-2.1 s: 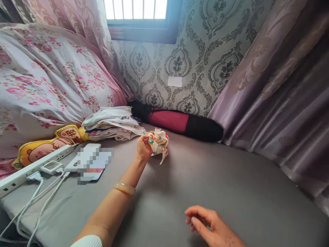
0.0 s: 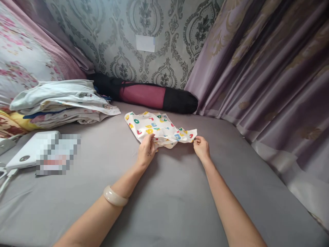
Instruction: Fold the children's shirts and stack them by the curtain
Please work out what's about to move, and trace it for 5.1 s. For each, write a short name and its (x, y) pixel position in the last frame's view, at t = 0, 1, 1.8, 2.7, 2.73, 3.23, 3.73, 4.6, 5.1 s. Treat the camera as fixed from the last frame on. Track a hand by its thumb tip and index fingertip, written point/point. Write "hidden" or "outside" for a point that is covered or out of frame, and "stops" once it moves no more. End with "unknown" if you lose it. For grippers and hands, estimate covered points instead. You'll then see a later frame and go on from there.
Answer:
cream children's shirt with colorful letter print: (157, 129) (153, 129) (178, 131) (172, 156) (173, 156) (189, 102) (182, 108) (184, 116) (186, 107)
left hand: (152, 141)/(156, 136) (156, 146)/(153, 134) (147, 117)/(152, 115) unknown
right hand: (193, 140)/(194, 137) (178, 125)/(176, 126) (211, 123)/(206, 119) (208, 128)/(201, 127) (209, 126)/(203, 125) (240, 74)/(234, 77) (235, 73)/(229, 78) (229, 72)/(222, 76) (228, 73)/(227, 76)

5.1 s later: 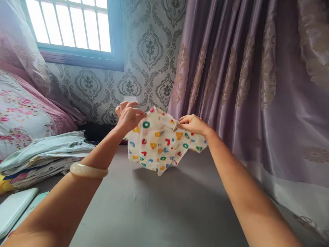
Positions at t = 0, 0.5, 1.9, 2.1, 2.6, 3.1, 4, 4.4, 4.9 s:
cream children's shirt with colorful letter print: (159, 142) (161, 139) (140, 177) (147, 197) (150, 200) (151, 202) (150, 198) stops
left hand: (144, 112)/(143, 113) (139, 113)/(141, 114) (108, 112)/(107, 117) (127, 135)/(126, 138) (135, 151)/(134, 154) (138, 156)/(138, 156) (139, 154)/(139, 156) (141, 157)/(139, 159) (137, 157)/(132, 161)
right hand: (178, 119)/(178, 120) (182, 116)/(179, 117) (179, 115)/(182, 120) (171, 134)/(174, 138) (169, 150)/(168, 151) (166, 155)/(166, 156) (165, 156)/(162, 158) (160, 157)/(162, 157) (164, 157)/(166, 159)

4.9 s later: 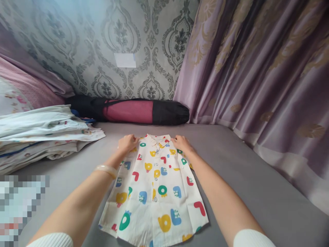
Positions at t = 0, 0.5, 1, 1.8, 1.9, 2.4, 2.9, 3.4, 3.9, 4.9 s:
left hand: (139, 138)/(135, 142) (122, 141)/(115, 148) (117, 147)/(113, 147) (111, 173)/(107, 173) (111, 179)/(107, 180) (117, 198)/(113, 198) (108, 207)/(106, 201) (123, 175)/(120, 168) (113, 178)/(120, 172) (174, 202)/(167, 179)
right hand: (172, 139)/(174, 141) (190, 146)/(189, 147) (195, 151)/(195, 150) (203, 163)/(202, 165) (202, 170)/(202, 174) (192, 193)/(198, 206) (195, 205)/(196, 202) (193, 181)/(189, 171) (198, 186)/(188, 179) (165, 150)/(170, 143)

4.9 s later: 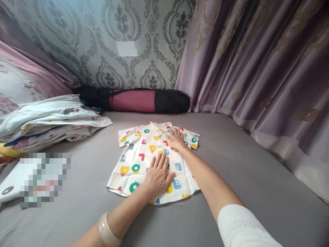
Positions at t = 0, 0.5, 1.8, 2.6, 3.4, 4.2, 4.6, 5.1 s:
left hand: (175, 174)/(169, 158) (175, 172)/(167, 157) (159, 161)/(149, 152) (142, 155)/(137, 148) (142, 156)/(136, 147) (156, 145)/(154, 148) (182, 146)/(182, 150) (198, 143)/(197, 140)
right hand: (167, 135)/(172, 130) (169, 130)/(173, 126) (146, 129)/(148, 124) (138, 137)/(139, 131) (171, 161)/(171, 150) (200, 161)/(196, 162) (200, 166)/(197, 168) (199, 167)/(196, 171)

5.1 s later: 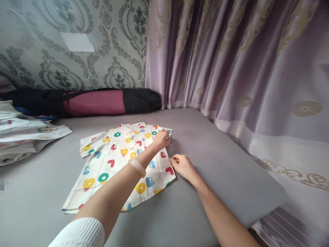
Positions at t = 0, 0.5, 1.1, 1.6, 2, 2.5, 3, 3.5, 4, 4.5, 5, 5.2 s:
cream children's shirt with colorful letter print: (125, 162) (126, 162) (132, 162) (127, 164) (122, 165) stops
left hand: (170, 138)/(169, 135) (170, 138)/(170, 136) (159, 127)/(159, 128) (146, 129)/(145, 131) (139, 133)/(137, 135) (137, 136)/(132, 128) (137, 138)/(136, 131) (137, 138)/(137, 130) (138, 139)/(138, 131) (140, 138)/(143, 134) (135, 137)/(136, 131) (134, 138)/(134, 132)
right hand: (171, 159)/(169, 164) (169, 164)/(168, 164) (165, 168)/(164, 157) (164, 173)/(161, 157) (162, 179)/(155, 164) (155, 173)/(152, 176) (143, 161)/(146, 147) (143, 142)/(146, 135) (146, 132)/(147, 127) (153, 127)/(150, 125) (141, 130)/(142, 125) (138, 132)/(143, 126)

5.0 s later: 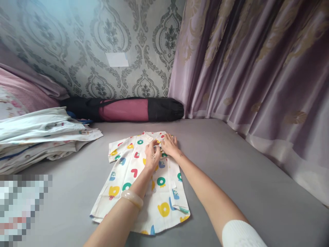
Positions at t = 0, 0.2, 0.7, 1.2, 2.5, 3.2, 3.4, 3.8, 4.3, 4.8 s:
left hand: (157, 147)/(158, 142) (156, 148)/(156, 142) (153, 150)/(152, 144) (140, 182)/(135, 171) (137, 184)/(129, 170) (120, 175)/(122, 172) (113, 176)/(113, 173) (109, 177)/(109, 178) (109, 177)/(111, 181) (111, 173)/(114, 179)
right hand: (162, 140)/(164, 135) (159, 142)/(164, 136) (160, 142)/(164, 136) (160, 142)/(164, 137) (156, 142)/(159, 136) (151, 142)/(150, 138) (130, 144)/(129, 146) (104, 157)/(111, 153) (113, 154)/(112, 153) (129, 141)/(127, 141)

